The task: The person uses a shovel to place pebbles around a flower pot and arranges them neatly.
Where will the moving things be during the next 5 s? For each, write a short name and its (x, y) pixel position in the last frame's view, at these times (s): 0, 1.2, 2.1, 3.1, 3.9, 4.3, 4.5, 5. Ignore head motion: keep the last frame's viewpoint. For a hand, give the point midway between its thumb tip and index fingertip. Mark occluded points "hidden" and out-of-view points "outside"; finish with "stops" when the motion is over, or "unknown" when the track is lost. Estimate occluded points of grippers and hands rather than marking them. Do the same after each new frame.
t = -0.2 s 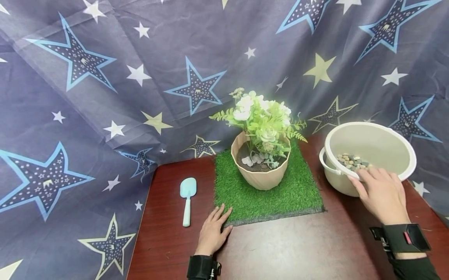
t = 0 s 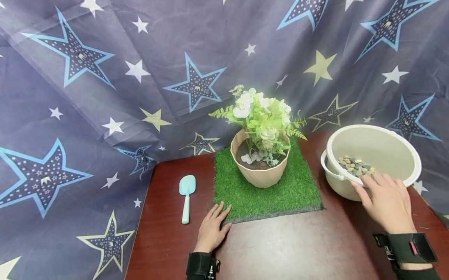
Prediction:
white plastic bucket of pebbles: (371, 163) (386, 196) (355, 221) (281, 230) stops
right hand: (345, 182) (367, 232) (334, 263) (276, 275) stops

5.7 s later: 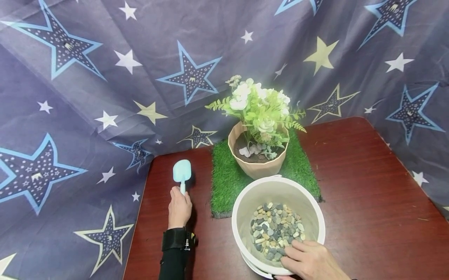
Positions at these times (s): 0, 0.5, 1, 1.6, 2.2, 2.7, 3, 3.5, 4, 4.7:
small light blue shovel: (182, 179) (189, 159) (228, 163) (240, 167) (253, 173) (258, 171) (275, 159) (287, 151) (287, 155) (276, 169)
left hand: (176, 191) (183, 176) (215, 182) (225, 187) (235, 192) (242, 191) (230, 188) (232, 198) (233, 199) (247, 169)
right hand: (273, 268) (273, 270) (273, 269) (272, 270) (263, 183) (262, 175) (276, 157) (288, 148) (290, 150) (278, 162)

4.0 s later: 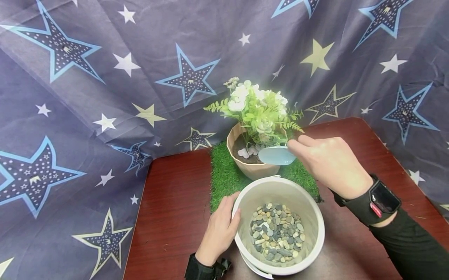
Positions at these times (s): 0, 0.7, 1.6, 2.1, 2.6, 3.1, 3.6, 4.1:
small light blue shovel: (285, 155) (274, 168) (277, 167) (277, 168) (276, 168) (294, 156) (294, 160) (287, 182)
left hand: (232, 199) (245, 169) (240, 174) (237, 176) (241, 175) (232, 188) (234, 199) (235, 199)
right hand: (288, 150) (276, 162) (288, 151) (279, 165) (290, 170) (308, 162) (306, 166) (300, 182)

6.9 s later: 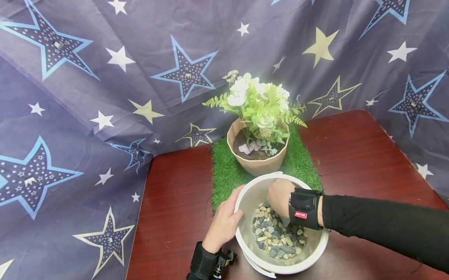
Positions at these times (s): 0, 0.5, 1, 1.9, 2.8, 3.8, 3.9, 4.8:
small light blue shovel: hidden hidden (272, 220) (267, 220) (272, 212) (299, 184) (306, 177) (318, 146)
scoop of gray and white pebbles: hidden hidden hidden hidden hidden (274, 181) (281, 172) (302, 138)

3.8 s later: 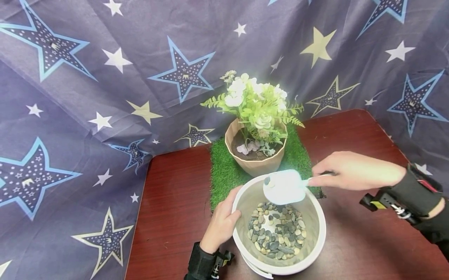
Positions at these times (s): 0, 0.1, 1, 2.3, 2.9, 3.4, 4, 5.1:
small light blue shovel: (296, 185) (303, 177) (316, 146) (303, 149) (304, 148) (309, 145) (330, 163) (280, 218)
scoop of gray and white pebbles: (270, 182) (277, 173) (300, 138) hidden hidden (289, 148) stops
right hand: (307, 185) (315, 179) (323, 152) (303, 152) (304, 149) (309, 148) (338, 168) (265, 197)

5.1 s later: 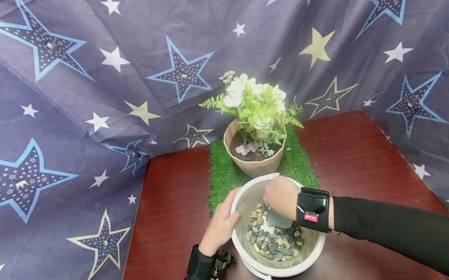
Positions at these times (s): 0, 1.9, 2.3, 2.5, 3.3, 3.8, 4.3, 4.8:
small light blue shovel: (279, 219) (277, 230) (273, 230) (268, 232) (264, 224) (262, 222) (269, 216) (283, 204)
scoop of dark gray pebbles: hidden hidden hidden hidden (251, 234) (247, 230) (249, 221) (259, 207)
right hand: (264, 198) (269, 216) (267, 220) (265, 222) (263, 216) (264, 217) (277, 210) (293, 202)

